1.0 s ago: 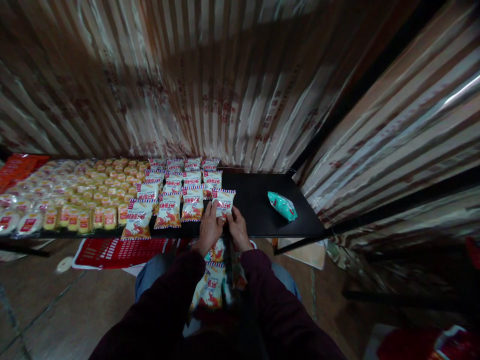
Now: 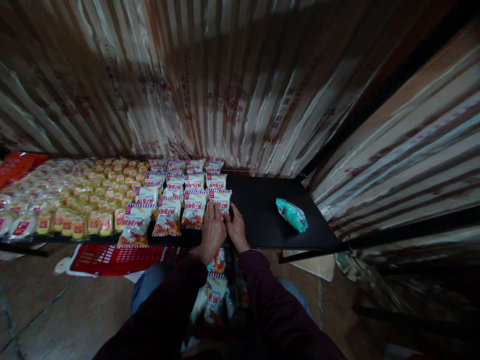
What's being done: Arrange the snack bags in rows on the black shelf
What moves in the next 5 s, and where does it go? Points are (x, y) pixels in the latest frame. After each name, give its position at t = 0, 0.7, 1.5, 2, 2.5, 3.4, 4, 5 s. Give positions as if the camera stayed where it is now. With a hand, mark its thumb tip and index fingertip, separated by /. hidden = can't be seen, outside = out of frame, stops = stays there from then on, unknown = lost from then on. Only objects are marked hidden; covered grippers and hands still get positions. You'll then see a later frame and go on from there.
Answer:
left hand: (220, 219)/(218, 203) (195, 222)/(196, 209) (179, 216)/(177, 202) (178, 220)/(171, 205) (179, 215)/(171, 201) (160, 219)/(152, 205) (158, 215)/(150, 202) (165, 214)/(161, 201)
right hand: (226, 213)/(229, 203) (204, 221)/(200, 208) (166, 186)/(167, 178) (164, 190)/(165, 182) (170, 176)/(173, 170) (144, 192)/(143, 183) (147, 194)/(146, 186) (184, 203)/(187, 192)

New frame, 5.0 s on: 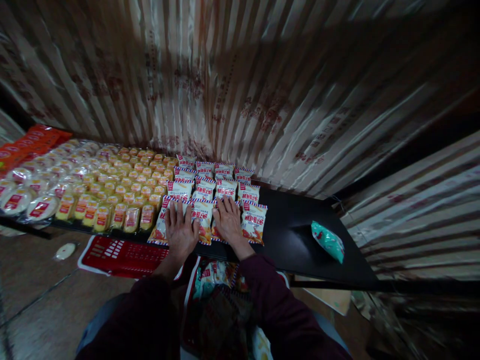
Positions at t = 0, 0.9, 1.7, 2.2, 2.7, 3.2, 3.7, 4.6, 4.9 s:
left hand: (196, 220)/(193, 205) (196, 222)/(194, 206) (199, 221)/(194, 206) (196, 218)/(193, 204) (188, 214)/(185, 199) (191, 212)/(187, 198) (191, 213)/(188, 198) (214, 228)/(215, 213) (226, 234)/(223, 214)
right hand: (215, 210)/(217, 198) (216, 217)/(219, 203) (234, 232)/(238, 215) (207, 220)/(209, 206) (185, 193)/(188, 181) (195, 194)/(200, 185) (193, 195)/(197, 186) (221, 228)/(222, 214) (227, 211)/(229, 200)

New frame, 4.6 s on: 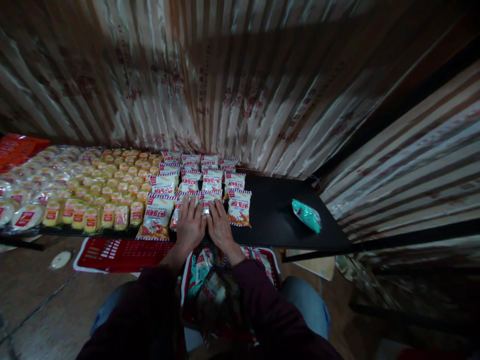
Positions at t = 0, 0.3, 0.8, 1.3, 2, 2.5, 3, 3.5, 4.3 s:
white and orange snack bag with striped edges: (212, 206) (212, 205) (212, 201) (213, 196) (212, 197) stops
white and orange snack bag with striped edges: (182, 211) (182, 211) (182, 211) (182, 211) (182, 211) (182, 208) (184, 200) (185, 196) (188, 200)
left hand: (202, 215)/(201, 202) (214, 220)/(210, 202) (214, 220)/(213, 199) (211, 216)/(211, 197) (207, 215)/(205, 200) (194, 220)/(192, 205) (196, 215)/(193, 198) (195, 211)/(193, 194) (182, 213)/(178, 199)
right hand: (209, 215)/(210, 203) (213, 199)/(215, 189) (214, 195)/(216, 187) (214, 193)/(216, 185) (208, 204)/(206, 194) (193, 213)/(190, 204) (195, 209)/(192, 198) (198, 203)/(197, 192) (188, 214)/(186, 199)

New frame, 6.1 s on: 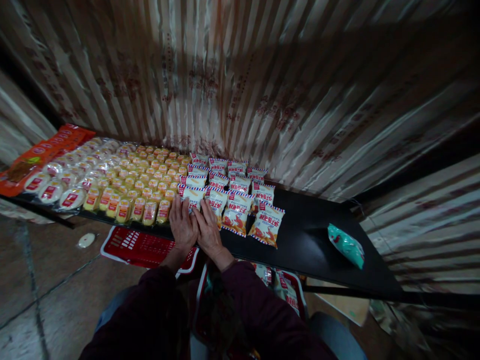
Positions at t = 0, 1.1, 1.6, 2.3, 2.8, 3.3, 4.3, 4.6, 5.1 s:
white and orange snack bag with striped edges: (266, 225) (266, 225) (266, 225) (262, 220) (261, 220) (260, 220) (256, 221) stops
left hand: (193, 213)/(189, 198) (203, 213)/(201, 198) (215, 216)/(214, 202) (269, 235)/(269, 216) (268, 228)/(264, 209) (266, 227)/(261, 208) (263, 249)/(263, 230) (254, 284)/(257, 263) (233, 333)/(231, 301)
right hand: (196, 221)/(193, 207) (217, 218)/(218, 203) (231, 221)/(235, 206) (280, 208)/(279, 200) (278, 199)/(272, 192) (277, 200)/(269, 193) (275, 239)/(274, 226) (270, 276)/(271, 254) (247, 307)/(241, 288)

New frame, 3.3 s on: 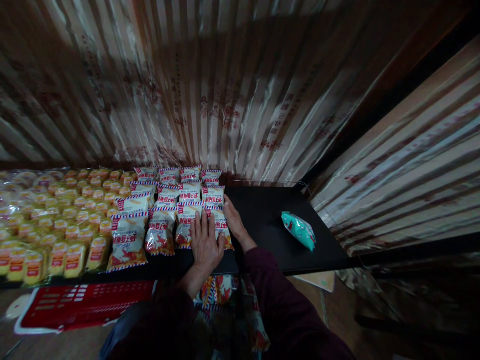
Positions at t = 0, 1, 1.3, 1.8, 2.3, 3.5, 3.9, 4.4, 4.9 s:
left hand: (220, 233)/(212, 214) (219, 258)/(216, 237) (215, 301)/(216, 276) outside/(198, 327) (194, 349)/(191, 326) (190, 341)/(192, 328) (183, 342)/(190, 315) (190, 356)/(189, 322) (193, 346)/(189, 312)
right hand: (226, 201)/(223, 194) (228, 245)/(230, 229) (226, 288)/(228, 262) (210, 331)/(203, 310) (211, 359)/(207, 323) outside/(195, 318) outside/(205, 314) outside/(205, 319) (211, 352)/(209, 307)

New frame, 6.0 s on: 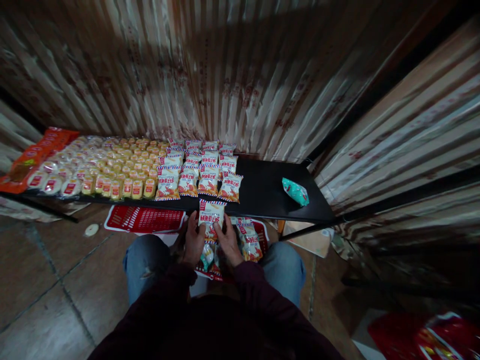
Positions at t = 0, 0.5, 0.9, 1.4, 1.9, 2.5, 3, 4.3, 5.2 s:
white and orange snack bag with striped edges: (211, 219) (208, 204) (204, 194) (208, 192) (209, 187) (212, 188) (211, 188) (208, 189) (208, 189)
left hand: (205, 224)/(196, 212) (203, 207)/(197, 196) (197, 195)/(195, 186) (202, 191)/(200, 181) (205, 194)/(202, 180) (208, 195)/(210, 183) (210, 195)/(211, 183) (218, 221)/(228, 218) (238, 246)/(236, 233)
right hand: (215, 223)/(220, 211) (211, 210)/(223, 196) (206, 201)/(216, 188) (210, 194)/(216, 182) (212, 196)/(215, 182) (214, 196)/(216, 183) (215, 197)/(216, 185) (217, 227)/(218, 213) (253, 239)/(255, 232)

